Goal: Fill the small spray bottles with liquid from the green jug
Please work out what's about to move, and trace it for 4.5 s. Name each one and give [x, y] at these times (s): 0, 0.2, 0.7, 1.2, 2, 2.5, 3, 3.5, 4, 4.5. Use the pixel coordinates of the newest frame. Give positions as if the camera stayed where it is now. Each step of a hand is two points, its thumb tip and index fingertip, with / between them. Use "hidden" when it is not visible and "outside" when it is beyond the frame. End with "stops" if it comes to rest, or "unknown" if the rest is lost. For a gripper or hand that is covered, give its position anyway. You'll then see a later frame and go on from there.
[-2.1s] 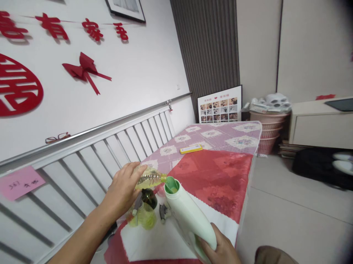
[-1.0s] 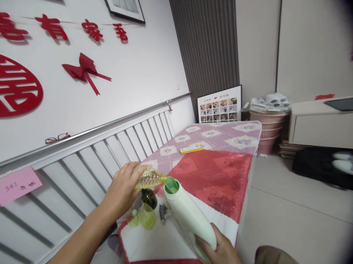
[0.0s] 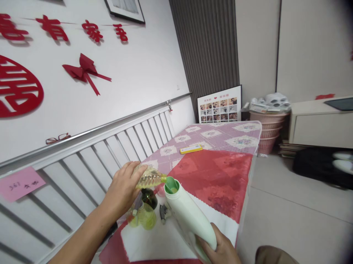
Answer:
ribbed yellow spray bottle: [148, 178] [148, 178] [148, 178] [148, 178] [149, 178] [150, 177] [150, 176] [152, 176] [152, 173] [155, 169]
left hand: [136, 183]/[146, 167] [136, 183]/[146, 167] [136, 182]/[146, 167] [136, 182]/[146, 167] [135, 182]/[146, 167] [133, 180]/[146, 166] [133, 180]/[147, 166] [131, 178]/[148, 165] [132, 176]/[153, 165] [146, 174]/[160, 167]

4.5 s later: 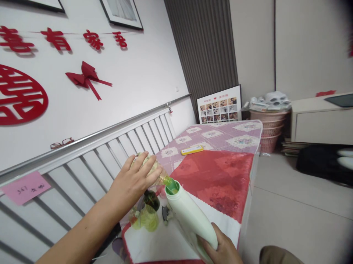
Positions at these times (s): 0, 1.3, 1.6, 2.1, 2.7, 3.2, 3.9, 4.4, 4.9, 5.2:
pale green detergent jug: [191, 221] [167, 220] [160, 220] [170, 196] [180, 188] [173, 189] [155, 196] stops
ribbed yellow spray bottle: [155, 171] [164, 248] [166, 253] [166, 255] [166, 256] [163, 254] [161, 253] [160, 253] [162, 251] [163, 251]
left hand: [147, 176]/[160, 169] [169, 262]/[157, 233] outside/[157, 243] [170, 263]/[157, 245] outside/[155, 248] [168, 262]/[154, 245] [167, 261]/[152, 244] [165, 263]/[151, 245] outside/[149, 244] outside/[151, 243]
right hand: [202, 235]/[201, 233] [200, 234]/[201, 226] [199, 228]/[202, 221] [216, 198]/[221, 194] [209, 194]/[213, 190] [212, 203]/[218, 200] [218, 215]/[224, 201] [180, 220]/[177, 213] [162, 211]/[162, 205] [163, 209]/[163, 204]

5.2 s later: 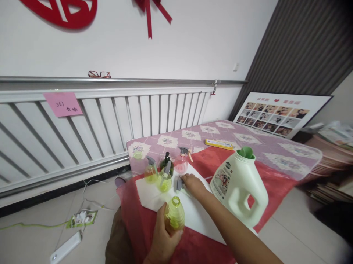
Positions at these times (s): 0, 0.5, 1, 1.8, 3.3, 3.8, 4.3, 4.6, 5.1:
ribbed yellow spray bottle: [175, 215] [176, 215] [177, 215] [176, 218] [177, 219] [181, 211] [185, 177] [184, 175] [184, 174]
grey and green trigger spray head: [180, 184] [223, 161] [209, 173] [186, 201] hidden [196, 199] [193, 166] [191, 163] [189, 162]
left hand: [177, 228]/[165, 204] [179, 228]/[167, 204] [179, 229]/[167, 204] [179, 232]/[167, 205] [178, 232]/[167, 207] [179, 235]/[166, 206] [176, 234]/[169, 208] stops
right hand: [180, 183]/[181, 178] [213, 165]/[214, 158] [199, 177]/[203, 172] [180, 208]/[178, 195] unknown

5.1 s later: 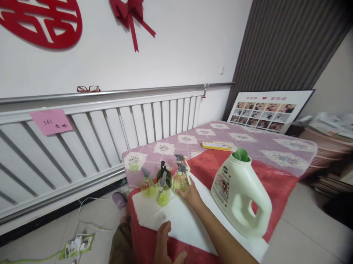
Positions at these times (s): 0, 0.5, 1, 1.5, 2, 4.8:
ribbed yellow spray bottle: [181, 184] [180, 183] [183, 187] [183, 187] [183, 187] [188, 229]
grey and green trigger spray head: [185, 170] [183, 169] [183, 170] [183, 170] [183, 170] [192, 210]
left hand: [178, 251]/[168, 224] [177, 250]/[169, 224] [177, 248]/[173, 229] [194, 224]/[193, 226] [193, 183]/[198, 200] [180, 226]/[174, 207]

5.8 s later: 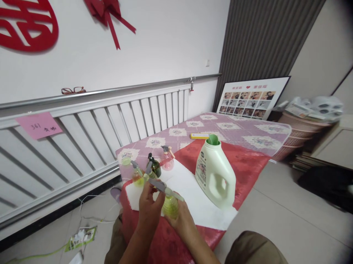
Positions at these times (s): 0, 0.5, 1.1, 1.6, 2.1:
grey and green trigger spray head: [162, 188] [113, 198] [131, 201] [140, 196] [138, 195]
left hand: [164, 189]/[160, 182] [122, 196]/[121, 194] [130, 206]/[127, 203] [137, 202]/[136, 202] [137, 197]/[130, 195]

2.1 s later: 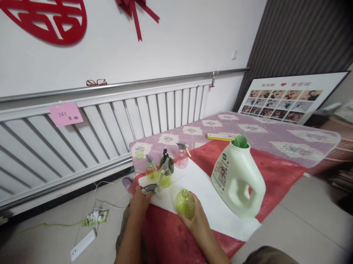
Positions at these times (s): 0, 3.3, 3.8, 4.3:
left hand: [150, 191]/[143, 188] [196, 222]/[179, 197] [194, 221]/[178, 198] [193, 218]/[176, 198]

